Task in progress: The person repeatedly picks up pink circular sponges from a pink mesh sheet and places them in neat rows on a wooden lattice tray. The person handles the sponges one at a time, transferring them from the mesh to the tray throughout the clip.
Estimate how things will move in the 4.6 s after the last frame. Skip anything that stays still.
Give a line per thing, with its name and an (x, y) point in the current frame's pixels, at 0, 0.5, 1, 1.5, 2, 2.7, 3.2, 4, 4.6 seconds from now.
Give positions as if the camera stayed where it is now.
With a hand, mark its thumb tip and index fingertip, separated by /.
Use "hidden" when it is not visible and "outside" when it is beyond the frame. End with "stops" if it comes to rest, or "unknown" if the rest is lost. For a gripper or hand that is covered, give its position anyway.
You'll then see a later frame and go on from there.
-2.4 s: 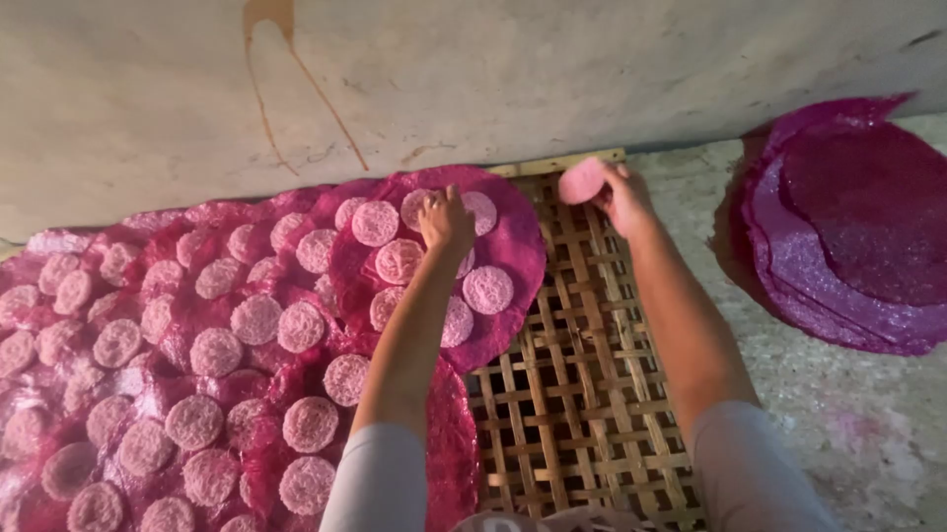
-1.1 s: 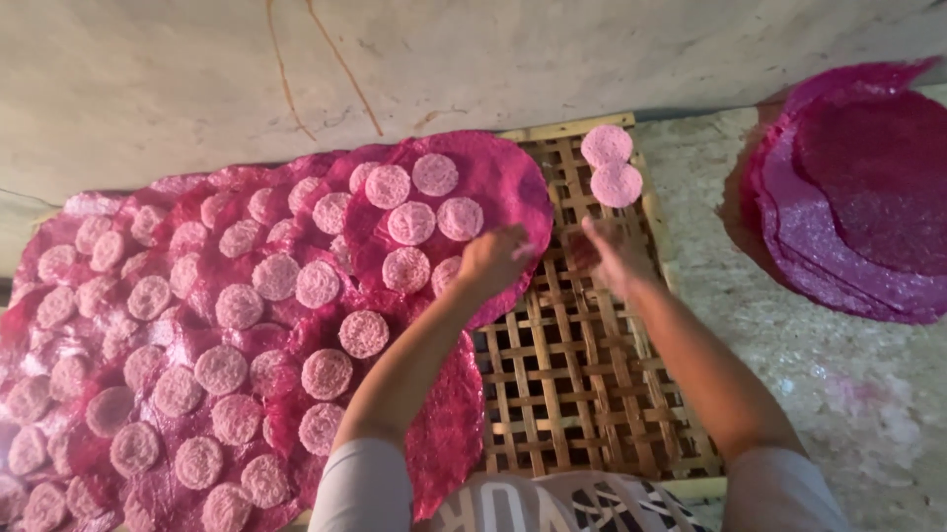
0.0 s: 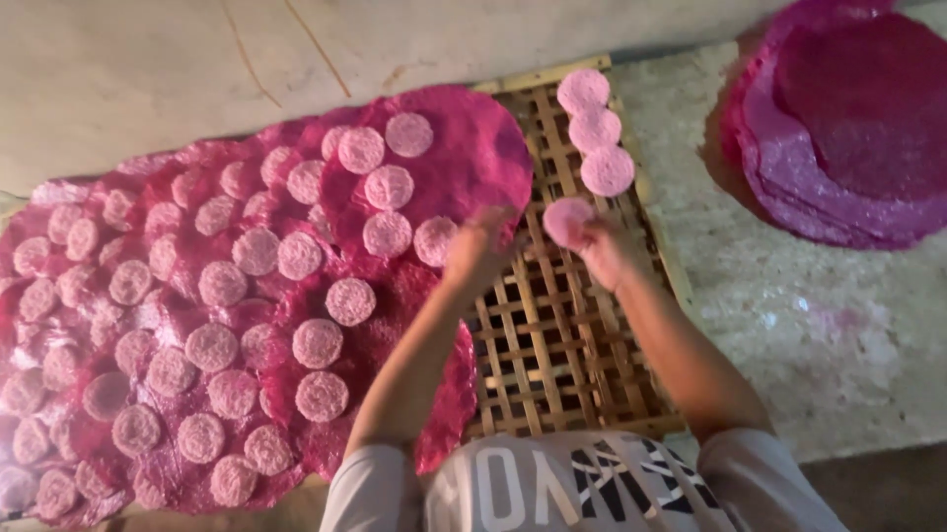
pink round sponge: (568, 222) (619, 214) (629, 195) stops
pink round sponge: (436, 241) (461, 236) (632, 242) (647, 232) stops
pink round sponge: (408, 134) (408, 134) (408, 134) (488, 225) (539, 283) (653, 260) (647, 271) stops
pink round sponge: (361, 149) (361, 149) (361, 149) (361, 149) (361, 149) (511, 268) (629, 309) (657, 314) (657, 314)
pink round sponge: (388, 188) (388, 188) (388, 188) (432, 242) (468, 286) (474, 279) (479, 275) (593, 351) (699, 367)
pink round sponge: (386, 233) (386, 233) (386, 233) (386, 233) (386, 233) (386, 233) (386, 233) (386, 233) (473, 369)
round magenta mesh sheet: (432, 185) (432, 185) (444, 175) (467, 193) (528, 332) stops
left hand: (516, 247)/(517, 217) (464, 230)/(454, 217) (503, 247)/(491, 208) (464, 258)/(474, 258) (484, 287)/(474, 259) (499, 259)/(494, 242) (562, 304)/(558, 281) (567, 370)/(562, 331) (452, 356)/(444, 335)
right hand: (582, 213)/(572, 206) (614, 221)/(645, 189) (634, 239)/(645, 218) (672, 252)/(699, 231) (529, 306)/(532, 287) (662, 256)/(679, 248) (641, 317)/(640, 299) (612, 353)/(615, 330) (711, 364)/(731, 345)

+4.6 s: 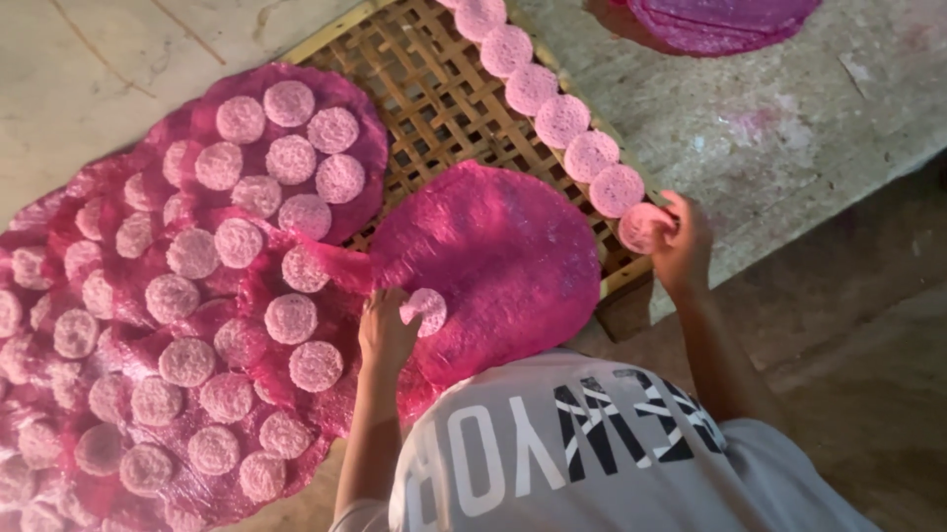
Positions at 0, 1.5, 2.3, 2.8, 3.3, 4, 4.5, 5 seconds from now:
pink round sponge: (645, 228) hidden (618, 234) stops
pink round sponge: (423, 312) outside (381, 22) stops
pink round sponge: (306, 267) (306, 267) (306, 267) (242, 331) (279, 265) (406, 72) (380, 52) (380, 52)
pink round sponge: (290, 318) (290, 318) (290, 318) (290, 318) (290, 318) (279, 334) (346, 237) (432, 101)
round magenta mesh sheet: (485, 269) (495, 216) outside outside stops
round dark pink mesh sheet: (348, 337) (348, 337) (348, 337) (348, 337) (348, 337) (348, 337) (375, 286) (402, 254)
left hand: (419, 315)/(403, 298) (416, 262)/(367, 235) (391, 256)/(367, 233) (314, 306)/(270, 300) (310, 259)/(293, 258) (272, 336)/(256, 331) (361, 221)/(346, 234) (314, 292)/(275, 284)
right hand: (657, 222)/(668, 195) outside outside (561, 9)/outside (331, 255)/(325, 247) (436, 62)/(433, 51) (381, 208)/(382, 219) (448, 84)/(438, 71)

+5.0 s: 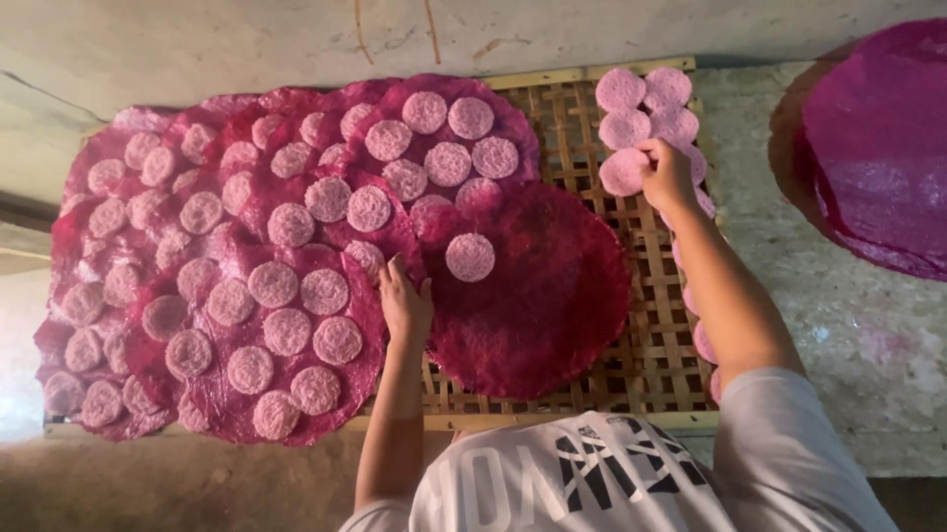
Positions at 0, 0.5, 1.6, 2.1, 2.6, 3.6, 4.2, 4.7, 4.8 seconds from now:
pink round sponge: (624, 171) (649, 155) stops
pink round sponge: (469, 257) (494, 250) (652, 192) stops
pink round sponge: (363, 262) (363, 262) (363, 262) (363, 262) (363, 262) (554, 274) (673, 206) stops
pink round sponge: (368, 208) (368, 208) (368, 208) (368, 208) (368, 208) (368, 208) (639, 213) (657, 229) (660, 232)
round dark pink mesh sheet: (521, 288) (541, 284) (503, 299) (892, 136) (858, 157) stops
left hand: (428, 279)/(402, 256) (457, 260)/(446, 238) (433, 294)/(425, 267) (482, 294)/(487, 278) (424, 264)/(419, 246) (501, 273)/(500, 252) (525, 234)/(515, 212) (591, 260)/(586, 246) (576, 258)/(572, 242)
right hand: (643, 161)/(641, 145) (576, 181)/(581, 171) (579, 243)/(577, 210) outside (823, 219)/(867, 205) (556, 287)/(555, 267) (649, 214)/(656, 204) (630, 242)/(614, 246) (626, 258)/(609, 260)

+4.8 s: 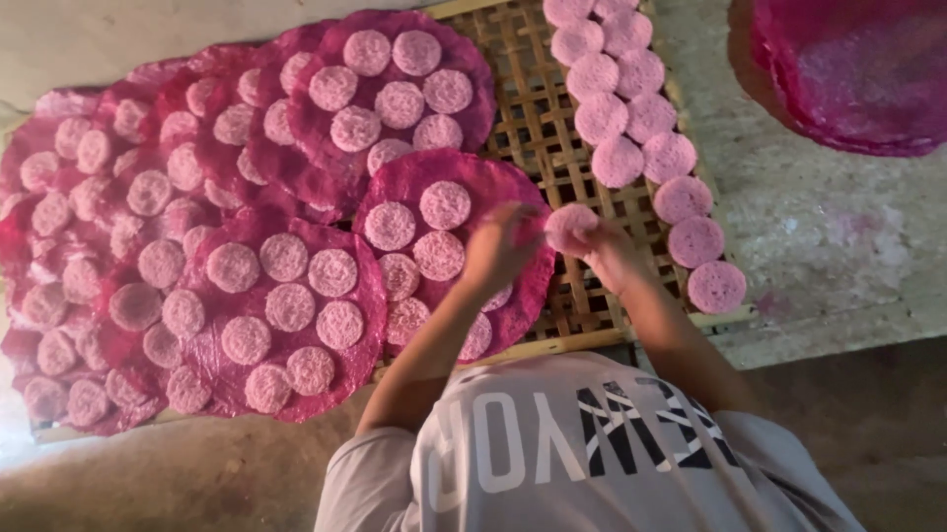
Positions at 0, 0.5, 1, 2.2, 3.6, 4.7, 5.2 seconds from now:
pink round sponge: (613, 187) (633, 204) (633, 191) stops
pink round sponge: (444, 204) (452, 208) (632, 247) (650, 236) stops
pink round sponge: (496, 290) (496, 290) (502, 282) (682, 297) (652, 266) stops
pink round sponge: (389, 226) (389, 226) (389, 226) (396, 221) (406, 183) (516, 23) (516, 23)
pink round sponge: (397, 276) (397, 276) (397, 276) (397, 276) (397, 276) (477, 181) (541, 83)
left hand: (533, 229)/(528, 212) (453, 211)/(433, 191) (518, 278)/(506, 244) (437, 259)/(425, 232) (422, 188)/(408, 186) (481, 202)/(466, 180) (423, 323)/(404, 294)
right hand: (583, 221)/(567, 224) (640, 205)/(659, 176) (633, 250)/(636, 226) (690, 296)/(703, 274) (476, 85)/(472, 81) (483, 160)/(474, 174) (551, 75)/(545, 55)

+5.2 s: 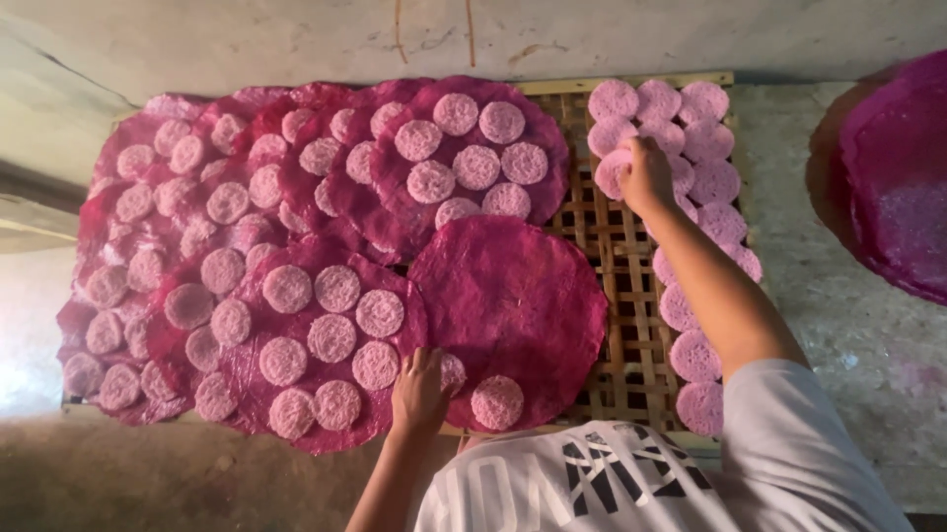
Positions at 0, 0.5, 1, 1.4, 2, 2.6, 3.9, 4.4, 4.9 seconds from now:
pink round sponge: (447, 374) (503, 320) (607, 197) (633, 208) stops
pink round sponge: (497, 402) (497, 402) (494, 378) (505, 373) (649, 275) (622, 234) (661, 238) stops
round magenta mesh sheet: (506, 321) (506, 321) (506, 321) (506, 321) (509, 300) (504, 301) hidden hidden hidden
round magenta mesh sheet: (476, 167) (476, 167) (476, 167) (476, 167) (476, 167) (476, 167) (476, 167) (476, 167) (495, 170)
left hand: (455, 384)/(442, 351) (510, 325)/(495, 311) (492, 378)/(480, 344) (507, 370)/(502, 350) (564, 368)/(557, 319) (540, 345)/(540, 324) (520, 340)/(510, 314) (434, 337)/(413, 307) (442, 345)/(427, 311)
right hand: (625, 166)/(624, 147) (529, 298)/(506, 318) (616, 189)/(615, 173) (577, 244)/(584, 247) (659, 279)/(663, 257) (631, 233)/(637, 206) unknown

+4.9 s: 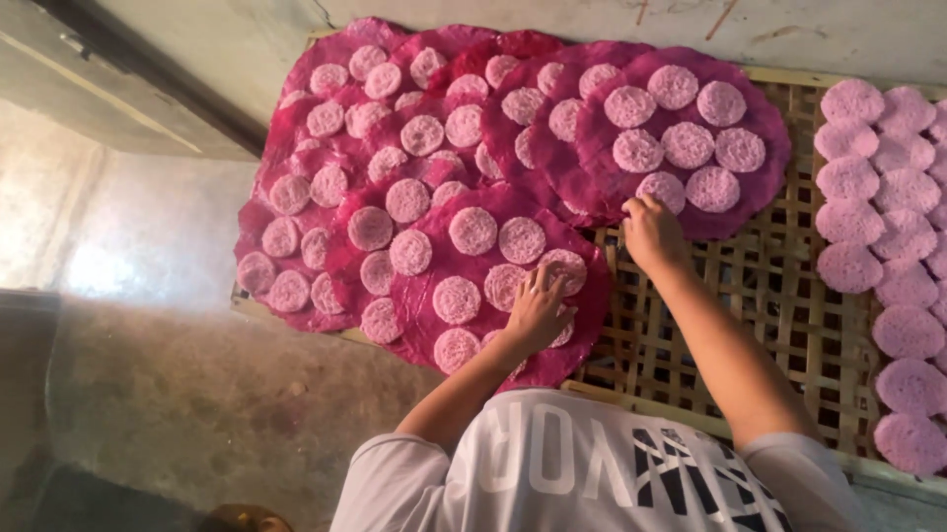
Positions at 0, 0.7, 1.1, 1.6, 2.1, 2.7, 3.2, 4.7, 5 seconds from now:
pink round sponge: (740, 149) (740, 149) (728, 275) (854, 290) (870, 278) (870, 278) (870, 278) (870, 278) hidden
pink round sponge: (721, 103) (721, 103) (721, 103) (749, 229) (797, 301) (866, 324) (859, 323) (859, 323) hidden
pink round sponge: (713, 189) (713, 189) (713, 189) (713, 189) (713, 189) (721, 315) (837, 364) (842, 365) hidden
pink round sponge: (672, 86) (672, 86) (672, 86) (672, 86) (672, 86) (672, 86) (672, 86) (759, 251) (834, 114)
round magenta mesh sheet: (685, 145) (668, 271) (708, 260) stops
left hand: (572, 312)/(565, 275) (578, 251)/(582, 230) (694, 242)/(703, 209) (728, 229)/(730, 209) (769, 304)/(781, 283) (709, 315)/(710, 300) (657, 261)/(674, 232) (730, 252)/(724, 224) (621, 213)/(612, 189)
right hand: (624, 222)/(624, 213) (622, 339)/(622, 330) (719, 286)/(726, 280) (856, 289)/(871, 284) (808, 300)/(781, 292) (836, 333)/(877, 325) (814, 360)/(832, 355) (767, 260)/(751, 247) (825, 121)/(829, 109)

